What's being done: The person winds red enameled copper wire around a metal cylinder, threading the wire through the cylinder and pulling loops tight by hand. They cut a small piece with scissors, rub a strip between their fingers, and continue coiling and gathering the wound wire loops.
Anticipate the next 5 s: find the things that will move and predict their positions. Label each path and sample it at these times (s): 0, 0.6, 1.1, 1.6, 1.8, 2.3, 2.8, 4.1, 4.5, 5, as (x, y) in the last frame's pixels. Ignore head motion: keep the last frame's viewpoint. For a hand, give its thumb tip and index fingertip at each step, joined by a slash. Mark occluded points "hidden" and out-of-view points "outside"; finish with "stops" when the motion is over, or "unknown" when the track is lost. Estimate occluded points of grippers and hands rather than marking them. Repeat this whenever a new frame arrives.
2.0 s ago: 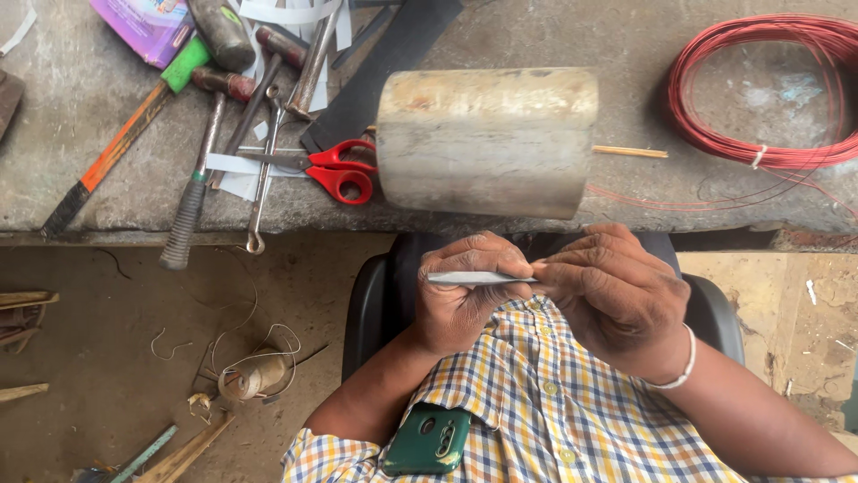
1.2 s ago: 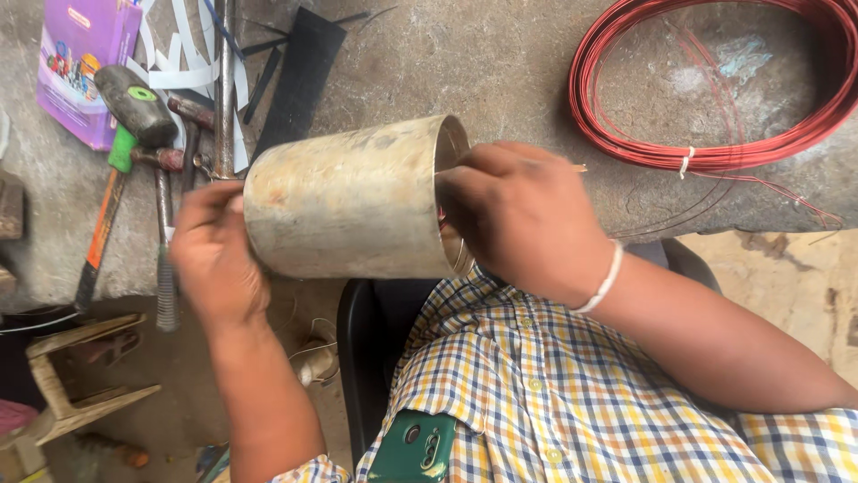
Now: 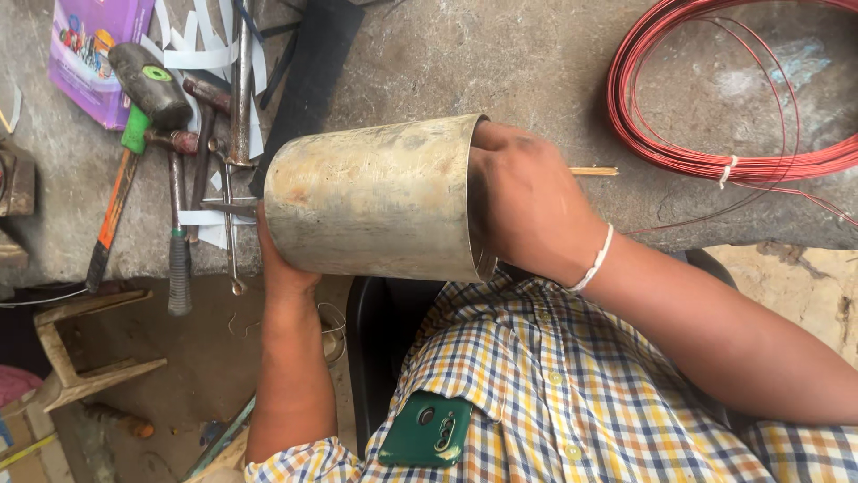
metal cylinder: (375, 200) (379, 199) (382, 199) (385, 203) (387, 200) (394, 191) (398, 199) (401, 154) (401, 159) (404, 153)
thin wooden stick: (587, 170) (587, 170) (587, 170) (587, 170) (587, 170) (513, 161) (387, 56) (465, 156) stops
left hand: (329, 207)/(302, 164) (348, 220)/(312, 171) (349, 222)/(308, 178) (354, 224)/(298, 185) (357, 227)/(322, 188) (353, 209)/(335, 185) (255, 216)/(280, 185) (449, 296)/(434, 273) (438, 278)/(431, 263) (437, 253)/(432, 245)
right hand: (474, 203)/(471, 183) (474, 203)/(471, 181) (479, 232)/(464, 183) (482, 208)/(470, 174) (485, 202)/(484, 173) (544, 188)/(537, 175) (459, 128)/(443, 81) (467, 279)/(451, 258) (466, 267)/(449, 241) (459, 254)/(445, 230)

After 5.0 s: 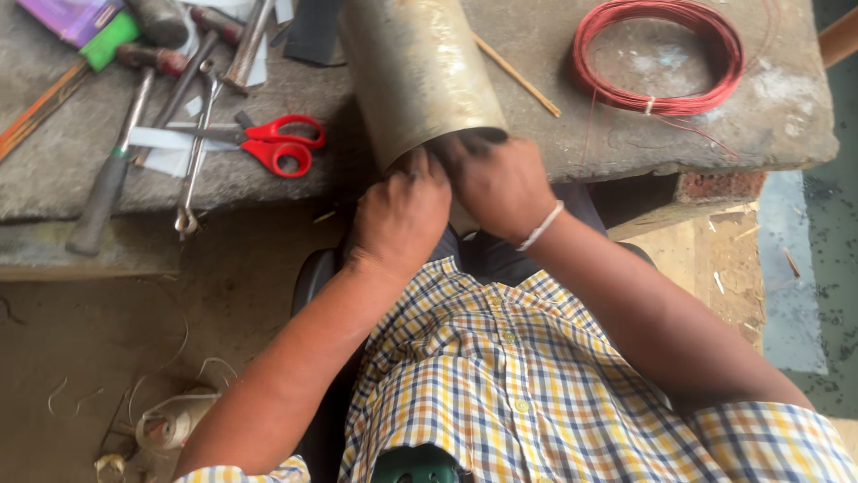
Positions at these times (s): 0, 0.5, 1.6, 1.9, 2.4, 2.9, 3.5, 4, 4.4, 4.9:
metal cylinder: (418, 74) (439, 80) (382, 122) (382, 115) (388, 108) (395, 99) (431, 79) (426, 78) (440, 71) (435, 61)
left hand: (427, 178)/(421, 174) outside (311, 121)/(276, 88) (312, 119)/(275, 84) (322, 115)/(283, 82) (334, 112)/(321, 99) (404, 193)/(409, 164) (412, 189)/(413, 190) (427, 209)/(421, 208) (437, 185)/(435, 168)
right hand: (452, 170)/(443, 147) (499, 145)/(510, 84) (469, 157)/(482, 97) (456, 155)/(490, 97) (457, 167)/(446, 147) (456, 187)/(477, 126) outside/(457, 3) (469, 226)/(453, 202) (477, 215)/(467, 194) (464, 169)/(462, 160)

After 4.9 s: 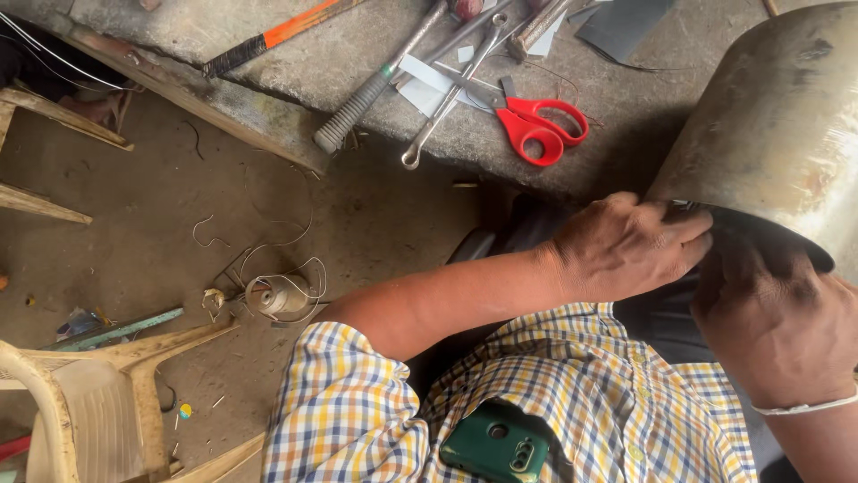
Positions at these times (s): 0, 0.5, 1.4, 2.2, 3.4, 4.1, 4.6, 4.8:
metal cylinder: (771, 127) (793, 132) (741, 165) (770, 168) (723, 213) (739, 209) (726, 242) (731, 235)
left hand: (678, 255)/(683, 236) (685, 260)/(697, 244) (689, 259)/(666, 217) (648, 215)/(642, 177) (606, 139)/(686, 108) (631, 137)/(677, 118) (608, 154)/(657, 141) (624, 152)/(662, 136)
right hand: (726, 256)/(727, 245) (736, 274)/(729, 247) (721, 288)/(787, 239) (739, 355)/(769, 313) (813, 186)/(796, 143) (789, 190)/(767, 148) (786, 223)/(777, 190) (784, 211)/(781, 183)

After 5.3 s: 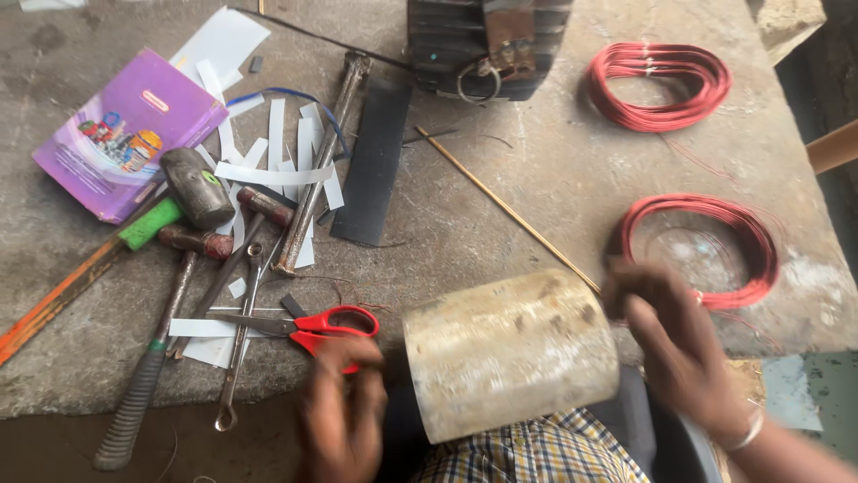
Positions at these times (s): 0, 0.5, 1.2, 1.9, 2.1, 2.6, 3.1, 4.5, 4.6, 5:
metal cylinder: (509, 354) (450, 313) (426, 298) (460, 306) stops
thin wooden stick: (508, 211) (508, 211) (514, 276) (547, 289) (547, 289) (547, 289) (547, 289) (547, 289) (547, 289) hidden
red copper wire coil: (698, 251) (698, 251) (698, 251) (698, 251) (698, 251) (776, 262) (782, 292) (738, 309) (734, 311) (726, 311)
left hand: (394, 374)/(381, 332) (389, 328)/(378, 321) (360, 323)/(361, 339) outside/(729, 468) (700, 355)/(742, 324) (754, 295)/(744, 275) (837, 314)/(831, 325) (765, 406)/(742, 429) (764, 404)/(744, 431) (724, 339)/(744, 392)
right hand: (621, 314)/(604, 274) (517, 367)/(539, 314) (578, 305)/(560, 272) outside outside (776, 355)/(784, 322) (737, 369)/(742, 347) (659, 381)/(665, 373) (653, 387)/(660, 378) (655, 416)/(654, 379)

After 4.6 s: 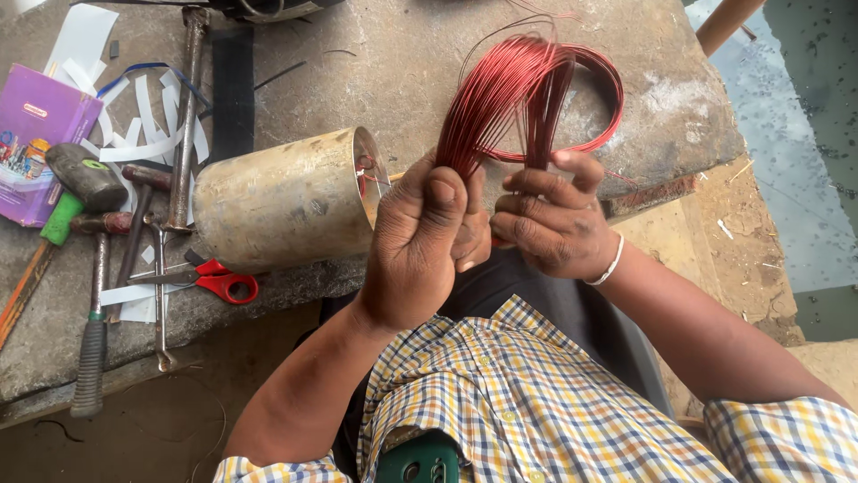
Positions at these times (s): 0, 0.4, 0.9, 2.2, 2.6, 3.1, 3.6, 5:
red copper wire coil: (507, 127) (485, 127) (471, 127) (534, 104) (521, 91) (549, 104) (523, 95) (509, 160)
left hand: (447, 183)/(476, 221) (395, 134)/(450, 183) (390, 96)/(447, 144) (479, 152)/(469, 99) (490, 125)/(469, 76) (499, 138)/(494, 98) (455, 154)/(484, 154) (543, 133)/(532, 159)
right hand: (494, 230)/(496, 220) (489, 253)/(468, 216) (483, 286)/(468, 227) (461, 204)/(464, 182) (470, 193)/(463, 173) (480, 168)/(469, 167) (492, 219)/(468, 206) (495, 259)/(501, 239)

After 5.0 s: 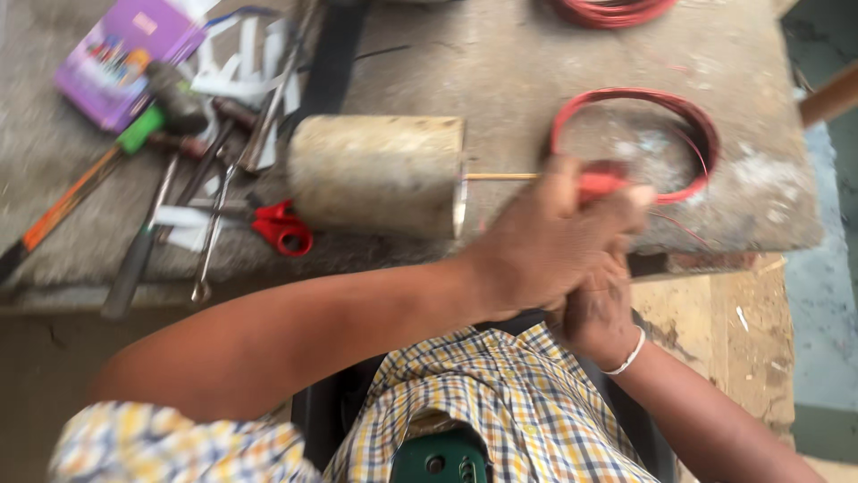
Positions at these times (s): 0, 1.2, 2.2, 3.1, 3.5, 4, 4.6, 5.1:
red copper wire coil: (599, 195) (526, 136) (580, 179) (553, 191) (542, 199) (495, 130) (484, 112) (480, 113)
left hand: (667, 178)/(625, 200) (401, 154)/(456, 208) (484, 245)/(505, 280) (467, 262)/(452, 296) (460, 271)/(443, 304) (337, 86)/(369, 148) (351, 78)/(361, 104) (353, 75)/(360, 97)
right hand: (544, 285)/(556, 267) (630, 308)/(658, 225) (674, 169)/(656, 138) (659, 166)/(646, 161) (638, 178)/(625, 172) (646, 179)/(647, 140) (598, 134)/(614, 114) (590, 137)/(605, 124)

